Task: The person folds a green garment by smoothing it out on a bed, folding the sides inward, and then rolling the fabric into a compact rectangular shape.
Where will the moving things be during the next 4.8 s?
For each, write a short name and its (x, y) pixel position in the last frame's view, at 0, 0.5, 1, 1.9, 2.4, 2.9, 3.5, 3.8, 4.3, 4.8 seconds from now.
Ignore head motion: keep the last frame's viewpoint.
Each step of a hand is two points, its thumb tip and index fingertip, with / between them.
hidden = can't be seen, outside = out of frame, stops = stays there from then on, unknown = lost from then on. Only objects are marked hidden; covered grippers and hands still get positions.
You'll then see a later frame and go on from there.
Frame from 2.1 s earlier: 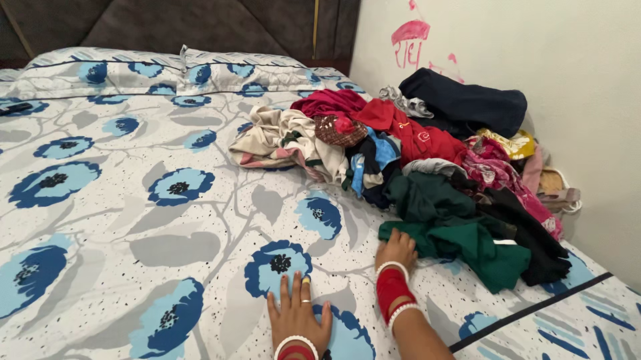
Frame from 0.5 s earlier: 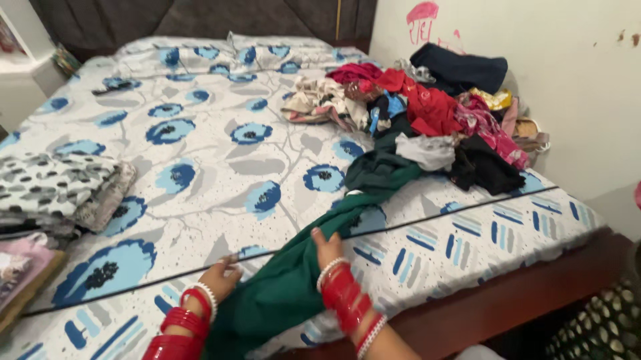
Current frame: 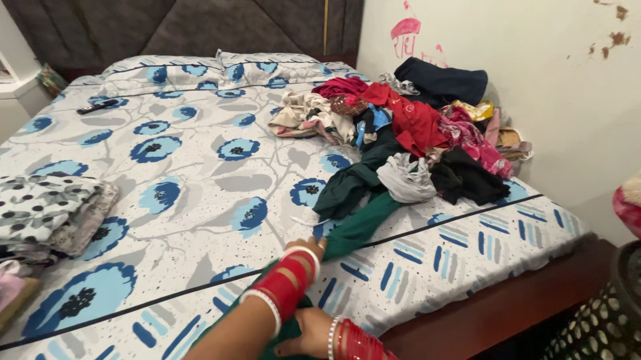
green drawstring garment: (335, 243) (322, 256) (368, 186) (436, 189) (312, 244) (330, 257) (320, 265) (301, 276) (293, 274) (299, 271)
left hand: (311, 282)/(321, 242) (229, 206)/(211, 174) (228, 247)/(233, 243) (281, 222)/(262, 208) (208, 293)/(202, 255) (129, 304)/(111, 309) (95, 278)/(84, 262) (25, 288)/(8, 271) (208, 294)/(223, 252) (119, 319)/(132, 283)
right hand: (280, 346)/(276, 320) (344, 196)/(341, 183) (436, 72)/(424, 68) (513, 94)/(503, 83) (462, 176)/(451, 169) (495, 239)/(487, 222) (369, 277)/(354, 258) (381, 287)/(363, 272) (382, 272)/(373, 260) (479, 214)/(473, 210)

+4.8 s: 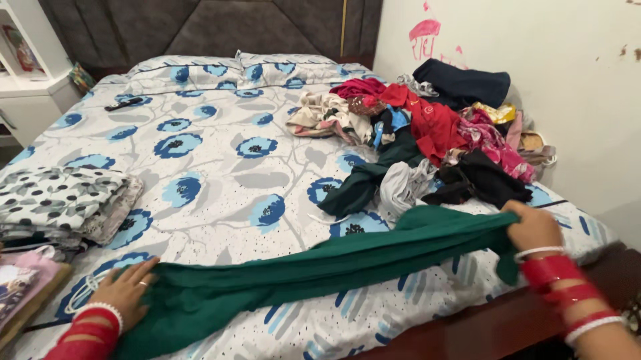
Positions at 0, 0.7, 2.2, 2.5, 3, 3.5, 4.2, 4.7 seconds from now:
green drawstring garment: (320, 270) (353, 247) (342, 286) (324, 284) (335, 254) (370, 250) (343, 281) (342, 270)
dark teal garment: (366, 180) (366, 180) (366, 180) (366, 180) (374, 164) (486, 167) (497, 176) (497, 176)
light grey cloth: (405, 186) (405, 186) (405, 186) (405, 186) (405, 186) (405, 186) (467, 201) (477, 199)
left hand: (145, 310)/(157, 275) (134, 220)/(136, 217) (269, 295)/(262, 274) (233, 283)/(209, 265) (312, 240)/(283, 228) (298, 224)/(275, 210) (289, 225)/(272, 214) (293, 239)/(271, 227)
right hand: (510, 219)/(503, 214) (526, 179)/(519, 175) (255, 342)/(256, 296) (386, 267)/(397, 246) (331, 216)/(331, 190) (477, 196)/(481, 177) (421, 238)/(414, 223) (480, 222)/(479, 211)

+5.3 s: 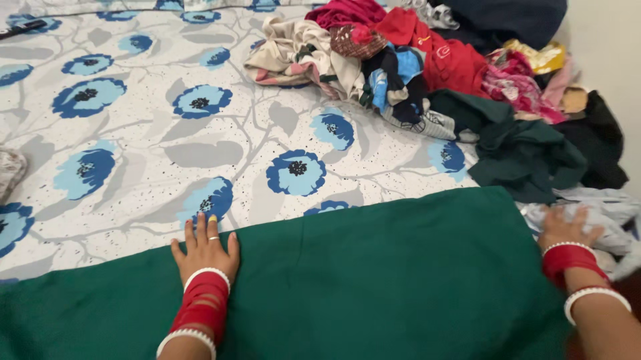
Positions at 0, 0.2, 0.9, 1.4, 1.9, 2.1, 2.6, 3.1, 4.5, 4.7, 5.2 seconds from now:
green drawstring garment: (306, 290) (296, 298) (288, 324) (293, 347) (293, 353) (288, 345) (283, 298) (290, 229) (284, 244) (296, 236) (300, 235)
light grey cloth: (596, 218) (568, 216) stops
left hand: (231, 235)/(209, 217) (230, 237)/(203, 219) (134, 347)/(123, 314) outside outside/(127, 357) (131, 352)/(121, 337) outside (141, 198)/(92, 167) (156, 273)/(119, 248) (158, 264)/(119, 243) (154, 254)/(117, 235)
right hand: (542, 232)/(549, 206) (523, 239)/(538, 218) (300, 310)/(306, 272) outside outside (378, 320)/(365, 305) (515, 181)/(518, 154) (368, 138)/(394, 97) (353, 232)/(352, 209) (454, 193)/(469, 177) (216, 328)/(206, 283)

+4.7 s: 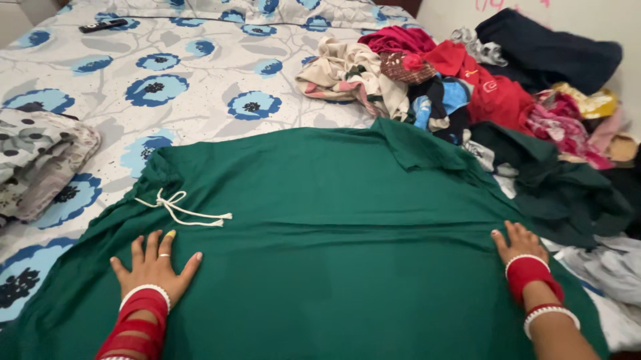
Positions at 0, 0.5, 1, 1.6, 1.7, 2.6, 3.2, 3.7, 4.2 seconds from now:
green drawstring garment: (330, 250) (337, 249) (335, 245) (326, 232) (328, 236) (317, 286) (338, 295) (345, 268) (323, 254)
left hand: (200, 256)/(168, 231) (199, 246)/(168, 223) (190, 239)/(182, 219) (112, 226)/(91, 214) (156, 238)/(149, 222) (150, 308)/(124, 282) outside (135, 353)/(154, 335) (35, 324)/(65, 292)
right hand: (492, 230)/(509, 216) (253, 328)/(247, 282) (214, 301)/(232, 254) (198, 279)/(218, 236) (197, 277)/(217, 234) (387, 312)/(412, 280) outside (378, 328)/(369, 313) (609, 300)/(581, 283)

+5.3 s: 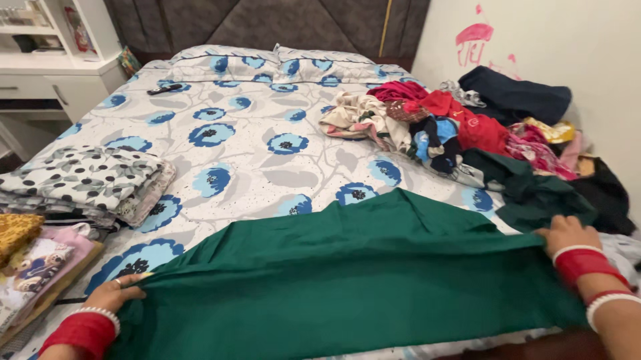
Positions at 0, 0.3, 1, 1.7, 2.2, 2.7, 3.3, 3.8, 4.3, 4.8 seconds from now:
green drawstring garment: (351, 280) (345, 276) (330, 260) (344, 267) (333, 266) (323, 264) (334, 266) (324, 262) (339, 264) (347, 253)
left hand: (146, 294)/(157, 276) (155, 292)/(166, 269) (152, 262)/(151, 252) (155, 262)/(144, 250) (173, 280)/(177, 283) (138, 280)/(157, 276) (151, 265)/(136, 263) (154, 268)/(144, 264) (159, 269)/(135, 264) (154, 291)/(117, 308)
right hand: (547, 229)/(542, 214) (498, 210)/(499, 198) (306, 251)/(306, 252) (223, 297)/(219, 275) (231, 306)/(227, 278) (185, 278)/(186, 246) (305, 225)/(305, 216) (316, 213)/(317, 209) (295, 242)/(316, 215) (351, 320)/(336, 271)

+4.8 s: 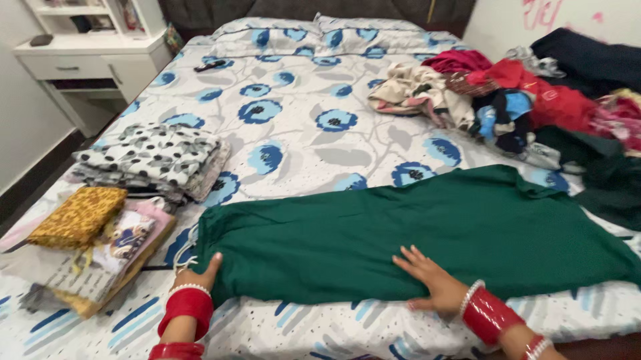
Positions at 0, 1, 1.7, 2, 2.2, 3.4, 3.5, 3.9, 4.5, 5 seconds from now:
green drawstring garment: (406, 240) (360, 262) (398, 243) (404, 240) (411, 242) (407, 250) (409, 249) (411, 240) (406, 245) (416, 236)
left hand: (218, 259)/(185, 271) (329, 261)/(322, 244) (407, 248)/(380, 218) (407, 242)/(385, 212) (406, 239)/(387, 212) (407, 238)/(386, 218) (407, 238)/(387, 215) stops
right hand: (409, 308)/(394, 257) (336, 303)/(331, 268) (481, 237)/(494, 212) (495, 208)/(506, 191) (530, 219)/(529, 214) (483, 239)/(488, 217) (490, 232)/(488, 217) (499, 200)/(505, 179) (469, 250)/(477, 230) (512, 227)/(500, 211)

